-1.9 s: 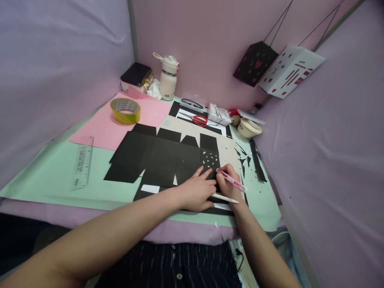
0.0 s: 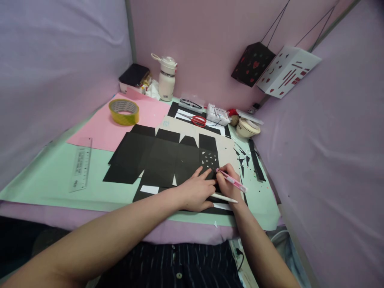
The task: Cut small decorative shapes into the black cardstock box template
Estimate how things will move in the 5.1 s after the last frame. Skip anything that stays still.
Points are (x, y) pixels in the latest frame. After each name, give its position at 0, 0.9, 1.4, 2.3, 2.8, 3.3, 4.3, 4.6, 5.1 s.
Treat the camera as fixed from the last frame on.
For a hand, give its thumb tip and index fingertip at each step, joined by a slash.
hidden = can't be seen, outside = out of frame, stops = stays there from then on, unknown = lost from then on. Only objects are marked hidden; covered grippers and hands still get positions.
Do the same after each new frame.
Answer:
pink craft knife pen: (232, 181) (235, 173) (234, 173) stops

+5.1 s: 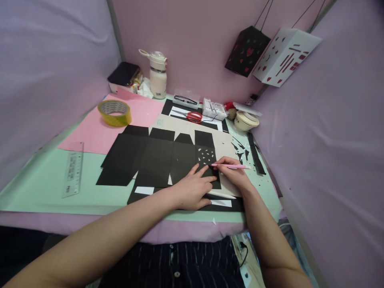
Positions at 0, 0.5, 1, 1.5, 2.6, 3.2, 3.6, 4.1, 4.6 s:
pink craft knife pen: (231, 166) (231, 166) (231, 166) (232, 167) (228, 156) stops

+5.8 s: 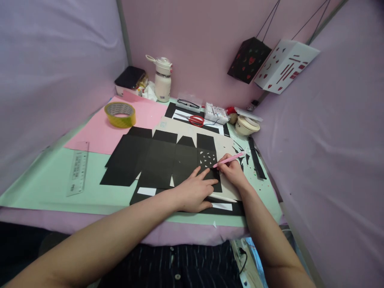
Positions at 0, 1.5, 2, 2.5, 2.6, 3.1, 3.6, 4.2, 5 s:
pink craft knife pen: (229, 160) (239, 158) (236, 159) (232, 161) (233, 162) (229, 162) (228, 164) (230, 167) (219, 164)
white pen: (222, 198) (224, 196) (228, 198) (228, 191) (228, 192) (229, 192) (229, 191) (194, 154) (190, 146)
left hand: (213, 206)/(210, 197) (211, 196)/(209, 192) (208, 195)/(211, 193) (211, 186)/(211, 188) (211, 187)/(211, 189) (211, 187)/(212, 188) (210, 186)/(213, 187) (202, 163)/(204, 153) (198, 163)/(199, 158)
right hand: (219, 164)/(220, 164) (227, 156)/(224, 158) (224, 159)/(222, 162) (221, 164)/(222, 166) (221, 165)/(222, 166) (219, 166)/(221, 167) (218, 167)/(220, 168) (220, 158)/(222, 155) (211, 159)/(215, 155)

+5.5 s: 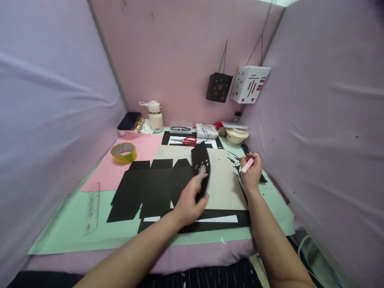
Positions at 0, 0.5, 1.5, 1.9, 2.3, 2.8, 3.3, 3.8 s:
pink craft knife pen: (248, 165) (244, 167) (222, 173) (229, 168) (213, 176) (233, 170) (226, 174) (224, 174)
white pen: (202, 173) (241, 238) (238, 224) (238, 225) (238, 225) (238, 223) (238, 230) (233, 219)
left hand: (207, 194)/(207, 180) (224, 223)/(220, 227) (223, 228)/(223, 223) (223, 228)/(223, 223) (223, 229)/(223, 223) (222, 228)/(223, 222) (229, 235)/(224, 228) (225, 226)/(222, 224)
right hand: (242, 158)/(247, 156) (236, 160)/(240, 160) (215, 172)/(217, 164) (224, 166)/(226, 162) (209, 176)/(210, 166) (223, 165)/(219, 162) (223, 168)/(219, 162) (227, 170)/(220, 161)

